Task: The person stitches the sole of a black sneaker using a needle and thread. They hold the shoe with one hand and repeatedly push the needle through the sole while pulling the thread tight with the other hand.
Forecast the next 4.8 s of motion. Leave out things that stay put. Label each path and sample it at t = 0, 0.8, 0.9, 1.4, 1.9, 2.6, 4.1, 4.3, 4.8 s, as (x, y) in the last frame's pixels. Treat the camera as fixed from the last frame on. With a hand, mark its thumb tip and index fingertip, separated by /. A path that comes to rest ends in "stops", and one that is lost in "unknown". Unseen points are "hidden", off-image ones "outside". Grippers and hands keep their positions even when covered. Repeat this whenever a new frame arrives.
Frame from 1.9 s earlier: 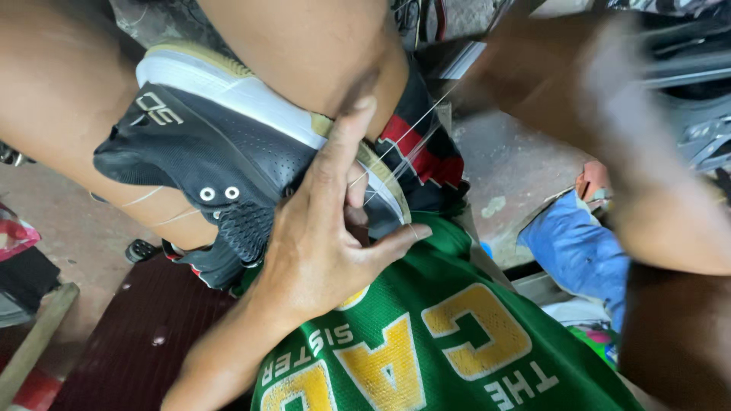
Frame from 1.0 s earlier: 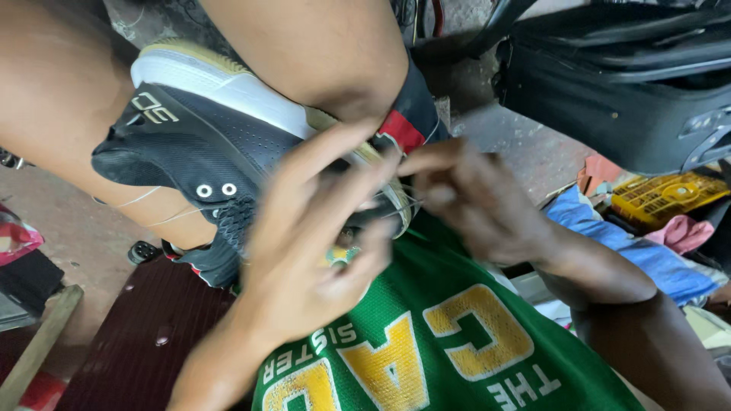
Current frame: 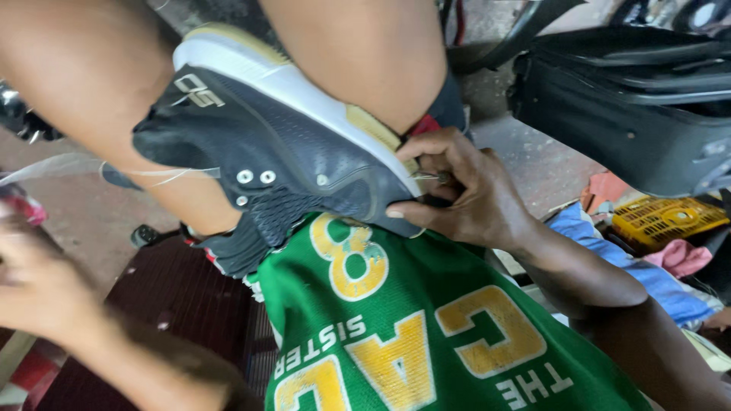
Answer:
black sneaker with white and tan sole: (286, 139) (284, 143) (284, 142) (284, 142) (279, 131) (279, 135) (253, 120) (261, 124) (257, 127)
stitching awl needle: (434, 177) (467, 191) (466, 184) (462, 170) (346, 184) (363, 134) (431, 158) (408, 178) (398, 179)
white thread: (126, 174) (163, 172) (164, 171) (167, 172) (145, 174) (143, 177) (429, 137) stops
left hand: (43, 224)/(48, 216) (298, 188)/(287, 166) (293, 186)/(282, 167) (293, 199)/(287, 162) (306, 204)/(297, 174) (297, 197)/(289, 174) (309, 172)/(307, 149) (317, 175)/(317, 153) (312, 180)/(314, 154)
right hand: (396, 212)/(408, 154) (435, 235)/(431, 126) (438, 236)/(441, 112) (454, 177)/(464, 180) (344, 176)/(364, 178) (344, 146)/(378, 158) (456, 173)/(438, 154) (434, 189)/(415, 170) (430, 193)/(400, 173)

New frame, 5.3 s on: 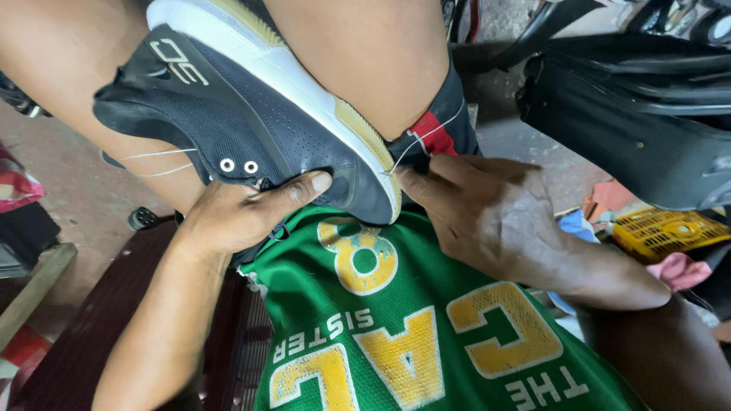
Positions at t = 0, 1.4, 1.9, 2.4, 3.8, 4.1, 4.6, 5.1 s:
black sneaker with white and tan sole: (260, 121) (308, 95) (293, 103) (271, 110) (272, 115) (273, 113) (261, 109) (267, 103)
stitching awl needle: (395, 174) (428, 146) (422, 157) (403, 167) (399, 160) (400, 160) (456, 156) hidden
white thread: (425, 135) (190, 184) (190, 192) (142, 169) (161, 161) (159, 163) (429, 154) (450, 131)
left hand: (320, 182)/(324, 159) (163, 217)/(124, 172) (159, 204)/(154, 207) (262, 157)/(278, 130) (302, 167)/(308, 146) (297, 176)/(303, 139) (212, 167)/(207, 152) (408, 169)/(411, 154)
right hand: (430, 194)/(405, 173) (439, 152)/(437, 139) (440, 167)/(429, 152) (419, 176)/(418, 165) (406, 168)/(437, 162) (399, 170)/(459, 164) (459, 163)/(521, 153) (430, 214)/(468, 175)

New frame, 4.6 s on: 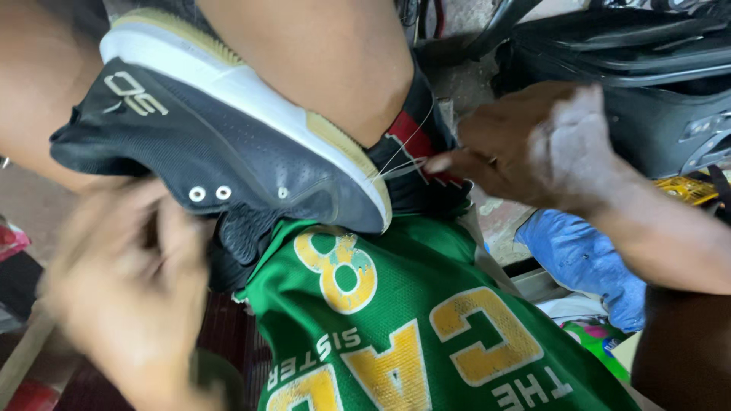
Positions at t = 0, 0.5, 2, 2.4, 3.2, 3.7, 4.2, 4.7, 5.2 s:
black sneaker with white and tan sole: (234, 143) (237, 137) (245, 120) (242, 120) (282, 116) (322, 110) (308, 119) (308, 128) (303, 131)
stitching awl needle: (428, 162) hidden hidden (412, 165) (426, 162) (453, 155) (471, 173) (453, 168) (453, 177)
white thread: (397, 168) (410, 145) (449, 38) (158, 190) (249, 182) (182, 160) (198, 172) (201, 176) (209, 171)
left hand: (192, 205)/(186, 191) (382, 183)/(382, 168) (447, 198)/(345, 53) (387, 193)/(346, 112) (231, 191)/(215, 225) (65, 179)/(72, 167) (313, 174)/(311, 151) (298, 159)/(301, 151) (321, 187)/(321, 151)
right hand: (433, 168)/(489, 152) (411, 220)/(442, 178) outside (441, 159)/(420, 141) (393, 200)/(407, 124) (417, 184)/(430, 119) (459, 213)/(453, 119) (453, 185)/(472, 166) (445, 194)/(456, 172)

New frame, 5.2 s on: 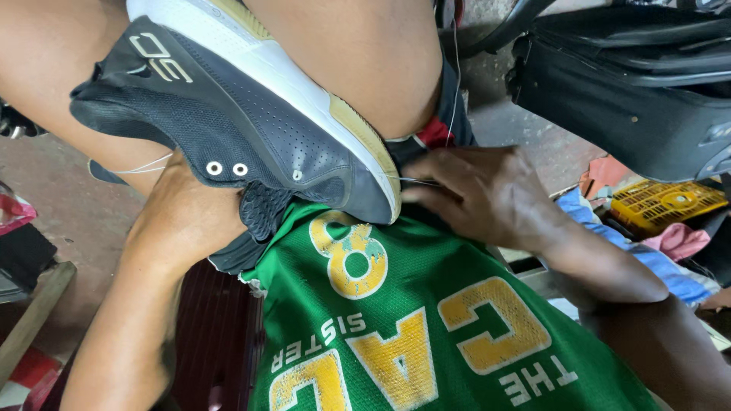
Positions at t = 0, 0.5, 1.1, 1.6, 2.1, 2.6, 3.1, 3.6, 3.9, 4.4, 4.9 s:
black sneaker with white and tan sole: (257, 126) (271, 129) (267, 123) (263, 126) (260, 127) (262, 128) (259, 124) (252, 122) (263, 122) (263, 120) (284, 117)
stitching awl needle: (416, 182) hidden hidden (464, 112) (390, 169) (391, 169) (384, 168) (380, 169) (393, 169) (381, 174) (401, 160)
white thread: (143, 167) (145, 165) (123, 166) (421, 127) (423, 126) (423, 126) (423, 126) (423, 126) (423, 126) (423, 126) (202, 203)
left hand: (275, 187)/(277, 148) (274, 183)/(282, 155) (279, 191)/(283, 168) (289, 196)/(291, 149) (287, 174)/(292, 147) (293, 175)/(299, 152) (314, 174)/(321, 161) (315, 169)/(322, 157) (336, 186)/(328, 163) (349, 190)/(342, 175) (194, 209)/(183, 201)
right hand: (406, 199)/(420, 176) (358, 175)/(388, 193) (325, 129)/(359, 146) (491, 111)/(468, 111) (427, 183)/(398, 163) (429, 188)/(395, 160) (427, 193)/(394, 170) (420, 186)/(411, 184) (425, 173)/(401, 165) (420, 183)/(416, 186) (419, 162)/(425, 160)

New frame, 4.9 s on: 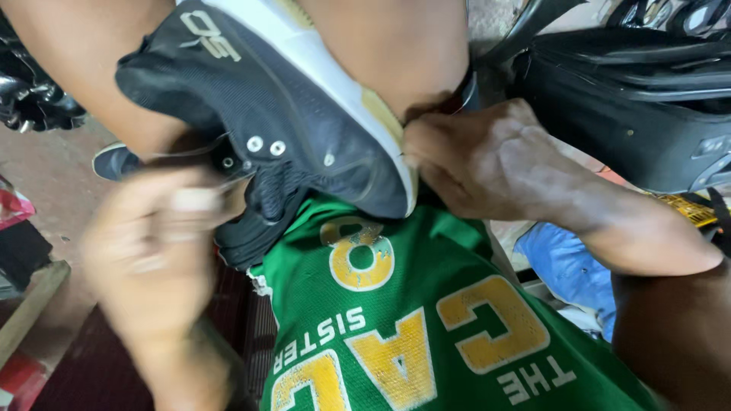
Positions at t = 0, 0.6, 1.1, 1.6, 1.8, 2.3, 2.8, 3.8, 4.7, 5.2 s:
black sneaker with white and tan sole: (291, 108) (324, 123) (305, 126) (294, 132) (293, 133) (294, 132) (294, 133) (279, 118) (295, 127) (293, 127)
stitching awl needle: (404, 154) (432, 147) (419, 158) (409, 158) (407, 161) (435, 149) (464, 136) (457, 165) (437, 165) (425, 165)
white thread: (211, 183) (248, 206) (236, 190) (191, 163) (189, 162) (183, 164) (428, 151) (436, 162) (434, 131) (434, 115)
left hand: (201, 193)/(189, 186) (249, 213)/(212, 188) (192, 173)/(208, 188) (320, 176)/(319, 145) (330, 163)/(329, 131) (313, 184)/(313, 154) (314, 184)/(311, 149) (384, 181)/(389, 102) (441, 220)/(404, 83) (434, 200)/(397, 91)
right hand: (422, 157)/(427, 154) (447, 150)/(444, 137) (431, 157)/(434, 150) (432, 169)/(433, 164) (439, 173)/(426, 167) (424, 162)/(433, 156) (447, 160)/(514, 128) (434, 191)/(434, 157) unknown

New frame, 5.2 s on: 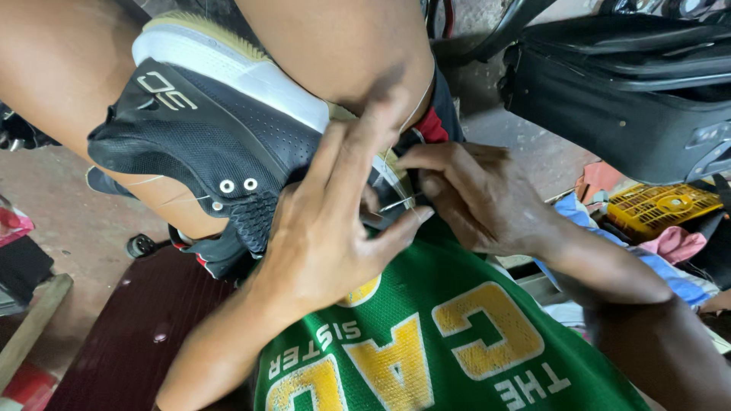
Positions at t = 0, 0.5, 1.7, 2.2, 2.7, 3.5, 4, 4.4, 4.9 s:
black sneaker with white and tan sole: (257, 139) (264, 138) (267, 142) (267, 144) (268, 144) (273, 145) (267, 145) stops
stitching awl needle: (404, 169) (412, 173) (428, 169) (417, 173) hidden hidden hidden (384, 170) (381, 168)
white thread: (409, 116) (136, 181) (147, 178) (141, 181) (147, 175) (129, 174) (392, 133) stops
left hand: (411, 208)/(357, 96) (239, 206)/(211, 230) (283, 193)/(275, 159) (284, 187)/(274, 170) (291, 199)/(284, 163) (266, 213)/(268, 172) (297, 190)/(299, 164) (291, 191)/(293, 165) (295, 190)/(296, 171)
right hand: (439, 181)/(422, 159) (383, 221)/(393, 143) (421, 220)/(415, 119) (410, 195)/(425, 165) (377, 181)/(398, 189) (357, 102)/(366, 116) (452, 151)/(420, 133) (428, 183)/(392, 162) (428, 190)/(392, 163)

